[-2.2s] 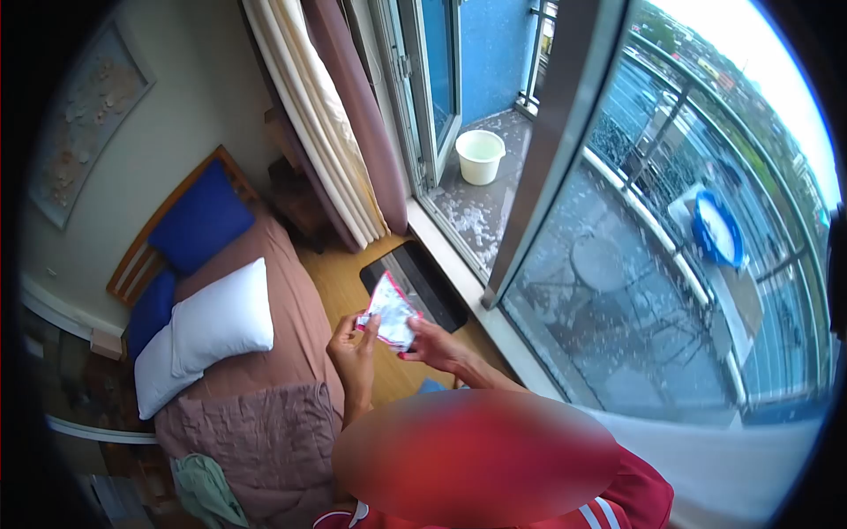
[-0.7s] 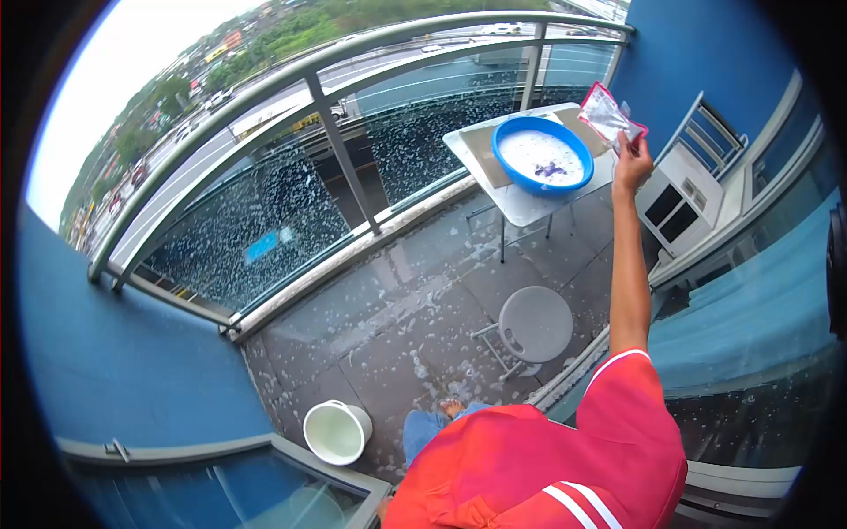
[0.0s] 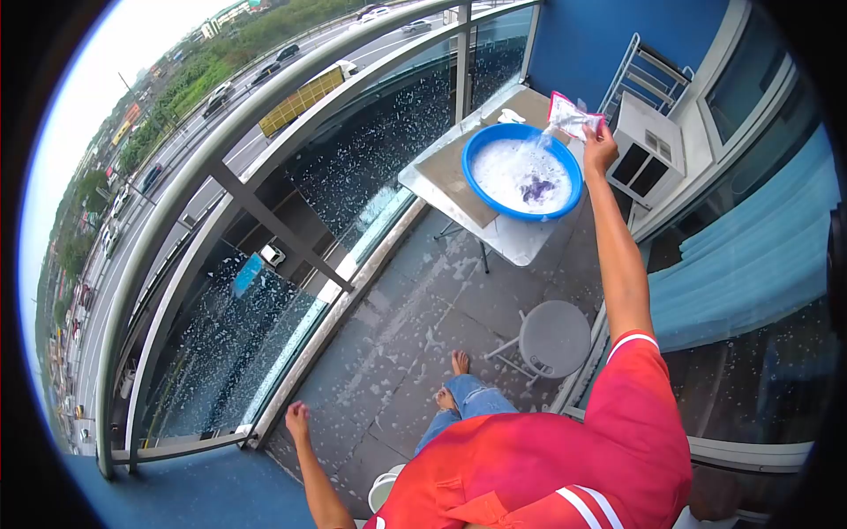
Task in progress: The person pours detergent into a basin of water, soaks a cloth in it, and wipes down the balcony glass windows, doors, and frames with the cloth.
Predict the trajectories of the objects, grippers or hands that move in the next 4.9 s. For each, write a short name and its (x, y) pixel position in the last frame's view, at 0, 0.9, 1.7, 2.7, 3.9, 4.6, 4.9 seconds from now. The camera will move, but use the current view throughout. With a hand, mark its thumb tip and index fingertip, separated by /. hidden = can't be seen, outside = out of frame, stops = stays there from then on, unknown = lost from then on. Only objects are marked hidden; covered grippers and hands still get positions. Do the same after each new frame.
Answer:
red-edged detergent packet: (572, 116) (436, 130) (440, 157) stops
purple cloth: (536, 189) (536, 189) (526, 158) (525, 159) (509, 194) (509, 196) (494, 212)
round gray folding stool: (555, 339) (555, 339) (555, 339) (555, 339) (561, 314) (571, 294) (571, 294)
left hand: (302, 404)/(300, 402) (438, 135)/(424, 127) (529, 138)/(529, 151) (530, 133)/(527, 151) (508, 204)/(506, 202) (508, 209)/(515, 202) (501, 218)/(499, 217)
right hand: (581, 128)/(592, 121) (494, 158)/(502, 153) (532, 159)/(535, 166) (538, 149)/(540, 156) (550, 339)/(547, 352) (664, 296)/(665, 297) (654, 268)/(654, 268)

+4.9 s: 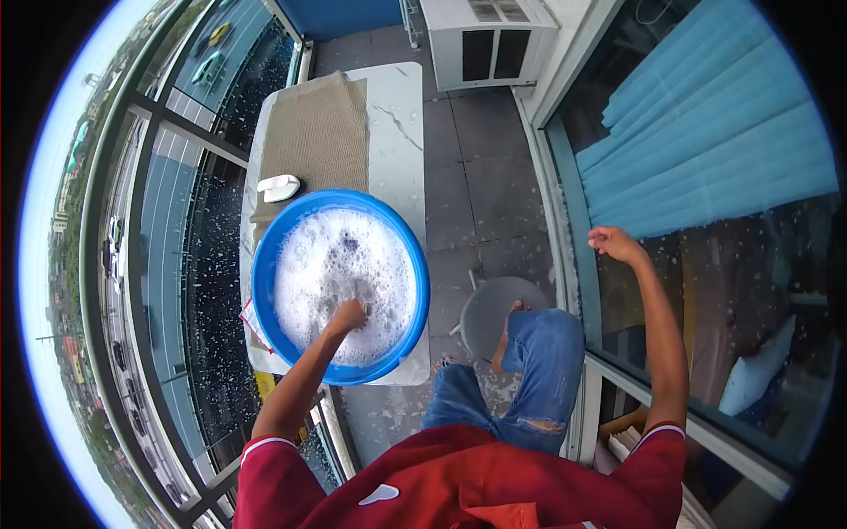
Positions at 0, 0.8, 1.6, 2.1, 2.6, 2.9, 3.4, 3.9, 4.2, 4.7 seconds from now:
purple cloth: (355, 303) (349, 270) hidden hidden hidden hidden hidden hidden hidden hidden
left hand: (365, 318)/(363, 308) (333, 257)/(343, 261) unknown
right hand: (593, 240)/(593, 234) (651, 209)/(645, 200) unknown

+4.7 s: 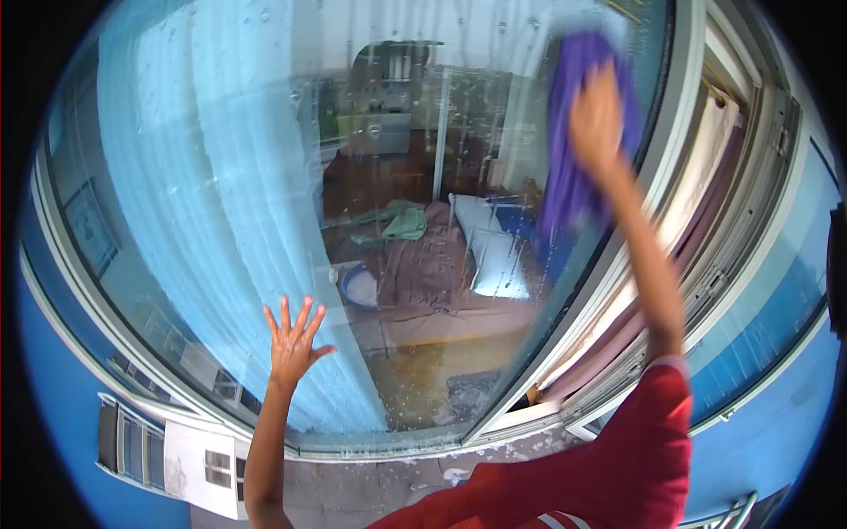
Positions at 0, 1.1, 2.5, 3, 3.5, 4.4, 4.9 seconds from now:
purple cloth: (588, 130) (512, 192) hidden (350, 384) (480, 368) (497, 364) (305, 413)
right hand: (570, 89)/(585, 68) (478, 211)/(475, 169) unknown

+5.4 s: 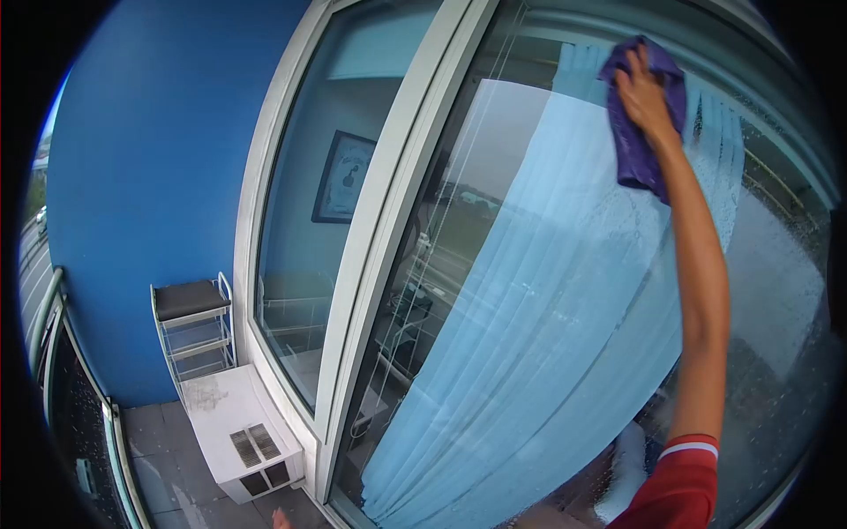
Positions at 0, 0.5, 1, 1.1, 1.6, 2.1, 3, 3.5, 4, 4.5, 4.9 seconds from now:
purple cloth: (644, 112) (812, 151) (712, 36) (646, 9) (694, 34) hidden (454, 151) (441, 215) (509, 102) (674, 68) (624, 20)
left hand: (302, 520)/(283, 506) (396, 246)/(385, 206) (394, 241)/(377, 210) (392, 242)/(375, 211) (387, 243)/(375, 209) (389, 239)/(377, 210) (363, 229)/(358, 209) (388, 226)/(374, 200) (394, 238)/(377, 204) (393, 230)/(379, 197) (396, 205)/(386, 175)

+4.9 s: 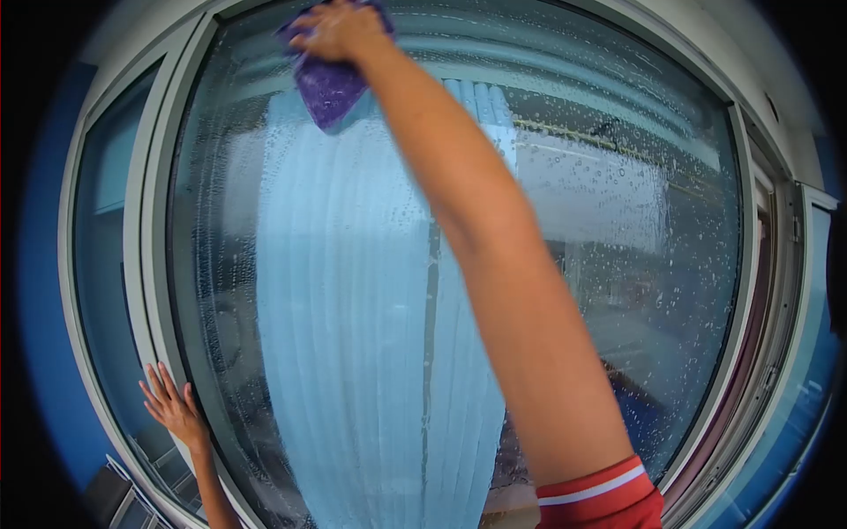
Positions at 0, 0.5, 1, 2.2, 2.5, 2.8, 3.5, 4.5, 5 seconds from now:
purple cloth: (333, 61) (694, 110) (727, 168) (676, 244) (677, 264) (457, 522) (586, 493) (471, 513) (387, 511)
right hand: (290, 45)/(296, 21) (675, 70)/(684, 63) (721, 142)/(719, 127) (678, 195)/(687, 173) (653, 233)/(656, 222) outside (590, 502)/(580, 492) (649, 199)/(665, 191) (388, 519)/(373, 517)

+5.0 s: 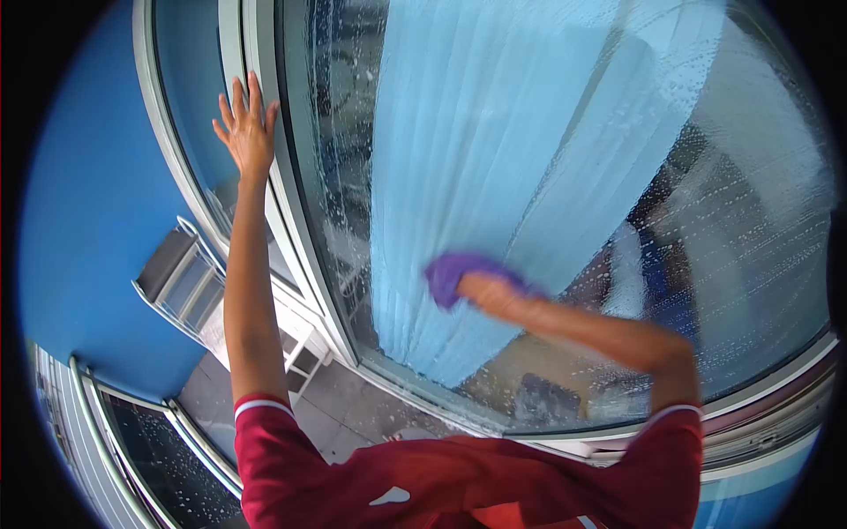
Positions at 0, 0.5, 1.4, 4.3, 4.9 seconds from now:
purple cloth: (470, 278) (449, 135) hidden (573, 329) (584, 387)

